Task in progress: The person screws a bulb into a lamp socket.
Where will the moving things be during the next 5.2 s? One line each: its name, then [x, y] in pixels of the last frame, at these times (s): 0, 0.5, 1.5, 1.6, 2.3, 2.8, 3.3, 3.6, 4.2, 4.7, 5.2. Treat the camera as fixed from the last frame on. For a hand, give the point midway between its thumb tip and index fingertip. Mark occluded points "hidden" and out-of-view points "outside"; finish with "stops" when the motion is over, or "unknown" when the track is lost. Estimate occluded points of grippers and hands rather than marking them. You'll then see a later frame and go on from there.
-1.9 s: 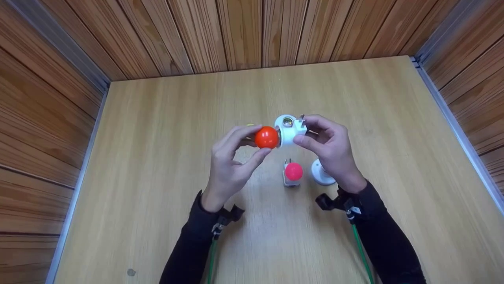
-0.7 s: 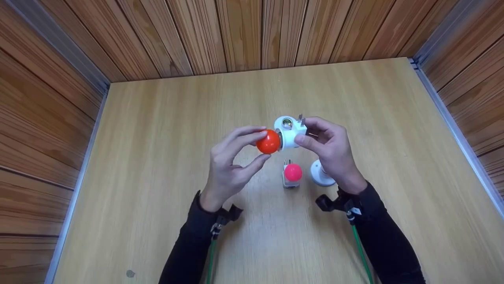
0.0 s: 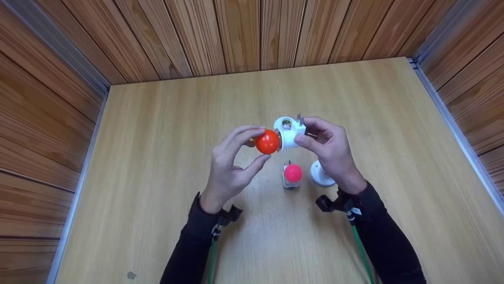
right hand: [298, 131] [299, 131] [295, 134] [296, 135] [295, 135] [296, 134] [296, 135] [296, 135] [298, 133] [299, 129] [283, 143]

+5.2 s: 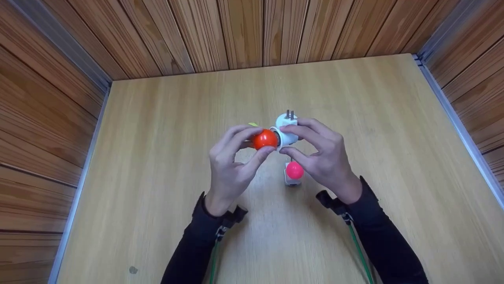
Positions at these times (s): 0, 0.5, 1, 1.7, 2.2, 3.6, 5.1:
orange-red bulb: [265, 140] [267, 143] [269, 143] [271, 141] [273, 143] [258, 172] [264, 173]
white plug-in socket adapter: [286, 134] [286, 140] [286, 141] [287, 139] [287, 141] [257, 184] [263, 183]
left hand: [271, 139] [274, 141] [274, 142] [274, 141] [276, 143] [249, 132] [251, 130]
right hand: [285, 140] [285, 143] [285, 143] [286, 142] [284, 145] [259, 181] [268, 182]

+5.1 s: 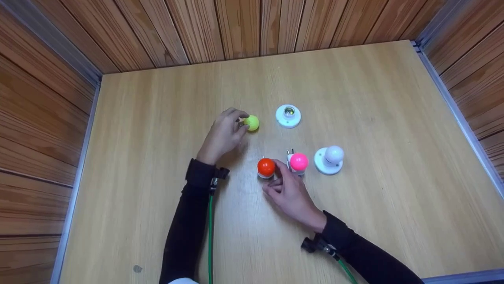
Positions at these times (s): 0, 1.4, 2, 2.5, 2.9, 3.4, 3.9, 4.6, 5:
yellow-green bulb: [251, 123] [254, 122] [255, 120] [254, 120] [252, 114] [251, 111] [253, 110] [265, 109] [272, 115]
round white lamp socket: [288, 115] [288, 115] [288, 115] [290, 113] [290, 113] [292, 115] [297, 109] [305, 108] [302, 116]
left hand: [252, 123] [257, 123] [257, 124] [256, 123] [254, 118] [254, 114] [257, 113] [264, 113] [268, 116]
right hand: [271, 175] [309, 108] [302, 114] [294, 118] [290, 119] [293, 121] [299, 113] [308, 112] [304, 120]

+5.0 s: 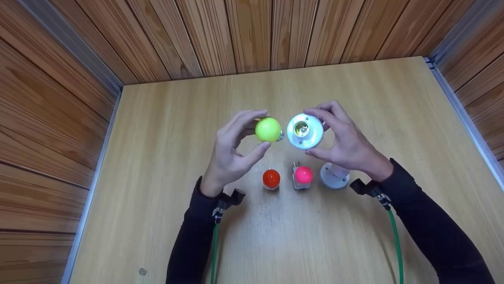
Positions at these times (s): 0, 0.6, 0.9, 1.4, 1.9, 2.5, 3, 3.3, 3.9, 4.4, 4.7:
yellow-green bulb: [269, 130] [278, 136] stops
round white lamp socket: [305, 131] [302, 139] [304, 142] [308, 140] stops
left hand: [272, 129] [283, 138] [283, 139] [282, 137] [282, 138] stops

